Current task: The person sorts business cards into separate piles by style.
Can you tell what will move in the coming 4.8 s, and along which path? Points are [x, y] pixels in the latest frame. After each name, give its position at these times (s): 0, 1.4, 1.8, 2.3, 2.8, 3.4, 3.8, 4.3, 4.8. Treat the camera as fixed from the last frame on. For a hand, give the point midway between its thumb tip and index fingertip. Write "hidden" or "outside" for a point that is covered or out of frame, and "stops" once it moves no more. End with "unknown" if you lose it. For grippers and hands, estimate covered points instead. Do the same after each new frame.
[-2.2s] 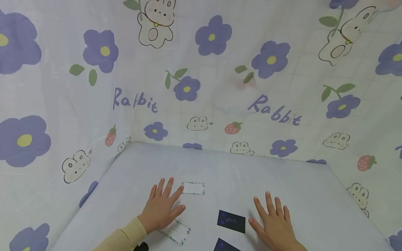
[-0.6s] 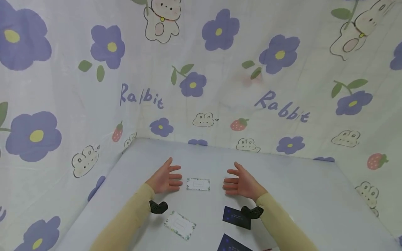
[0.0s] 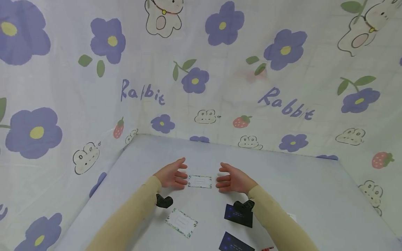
white business card with green leaf border: [200, 182] [204, 193] [206, 203] stops
left hand: [190, 160] [195, 171] [196, 180] [196, 182] [196, 182] [193, 179] [180, 174] [175, 177] [177, 182]
right hand: [222, 163] [222, 175] [224, 184] [224, 187] [224, 188] [229, 185] [248, 184] [258, 191] [256, 192]

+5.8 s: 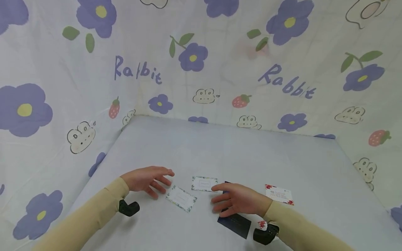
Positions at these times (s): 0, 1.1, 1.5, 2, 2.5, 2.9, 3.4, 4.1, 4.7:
white business card with green leaf border: [182, 198] [182, 198] [180, 199] [187, 194] [202, 186] [208, 183] stops
left hand: [178, 169] [176, 173] [174, 172] [178, 170] [193, 165] [200, 161] [197, 162] [196, 165] [193, 163]
right hand: [216, 182] [201, 182] [202, 182] [210, 177] [223, 172] [228, 167] [224, 166] [223, 167] [228, 166]

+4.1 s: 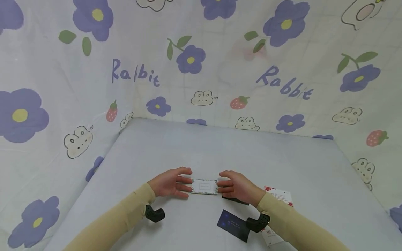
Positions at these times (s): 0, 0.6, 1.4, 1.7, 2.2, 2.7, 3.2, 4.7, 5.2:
left hand: [195, 167] [192, 165] [182, 162] [179, 161] [179, 161] [203, 167] [228, 170] stops
right hand: [222, 170] [227, 168] [265, 176] [274, 178] [277, 179] [269, 178] [260, 181] [255, 179] [255, 179]

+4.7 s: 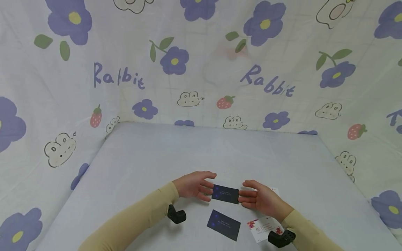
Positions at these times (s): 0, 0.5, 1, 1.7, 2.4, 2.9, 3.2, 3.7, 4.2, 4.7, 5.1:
left hand: [217, 172] [215, 173] [214, 166] [214, 167] [214, 168] [206, 165] [186, 160] [168, 161] [169, 162] [174, 169] [179, 179]
right hand: [243, 177] [243, 177] [243, 169] [242, 170] [240, 171] [247, 168] [260, 169] [272, 171] [272, 172] [270, 181] [270, 192]

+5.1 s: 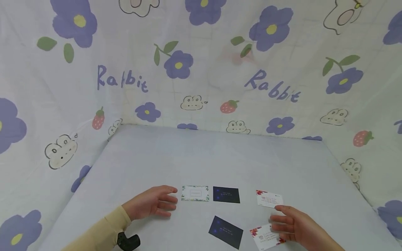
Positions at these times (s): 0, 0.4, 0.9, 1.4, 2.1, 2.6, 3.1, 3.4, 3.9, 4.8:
dark navy business card: [225, 232] [225, 232] [225, 232] [225, 231] [224, 229] [225, 226] [228, 216] [229, 211] [230, 197] [227, 193]
left hand: [181, 184] [193, 190] [212, 193] [215, 197] [212, 196] [211, 193] [214, 188] [214, 184] [216, 173] [216, 170]
right hand: [273, 199] [265, 211] [255, 211] [250, 212] [250, 211] [252, 207] [252, 195] [251, 191] [249, 178] [242, 176]

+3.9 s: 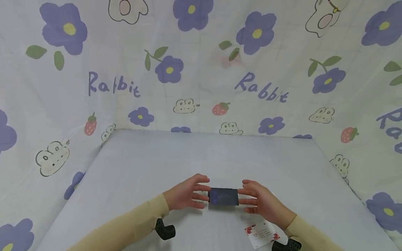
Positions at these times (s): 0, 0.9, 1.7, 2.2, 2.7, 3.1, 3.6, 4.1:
left hand: [210, 174] [209, 171] [208, 172] [197, 166] [175, 161] [184, 159] [222, 159] [247, 173]
right hand: [242, 178] [236, 176] [235, 176] [246, 175] [279, 179] [286, 179] [286, 175] [283, 178]

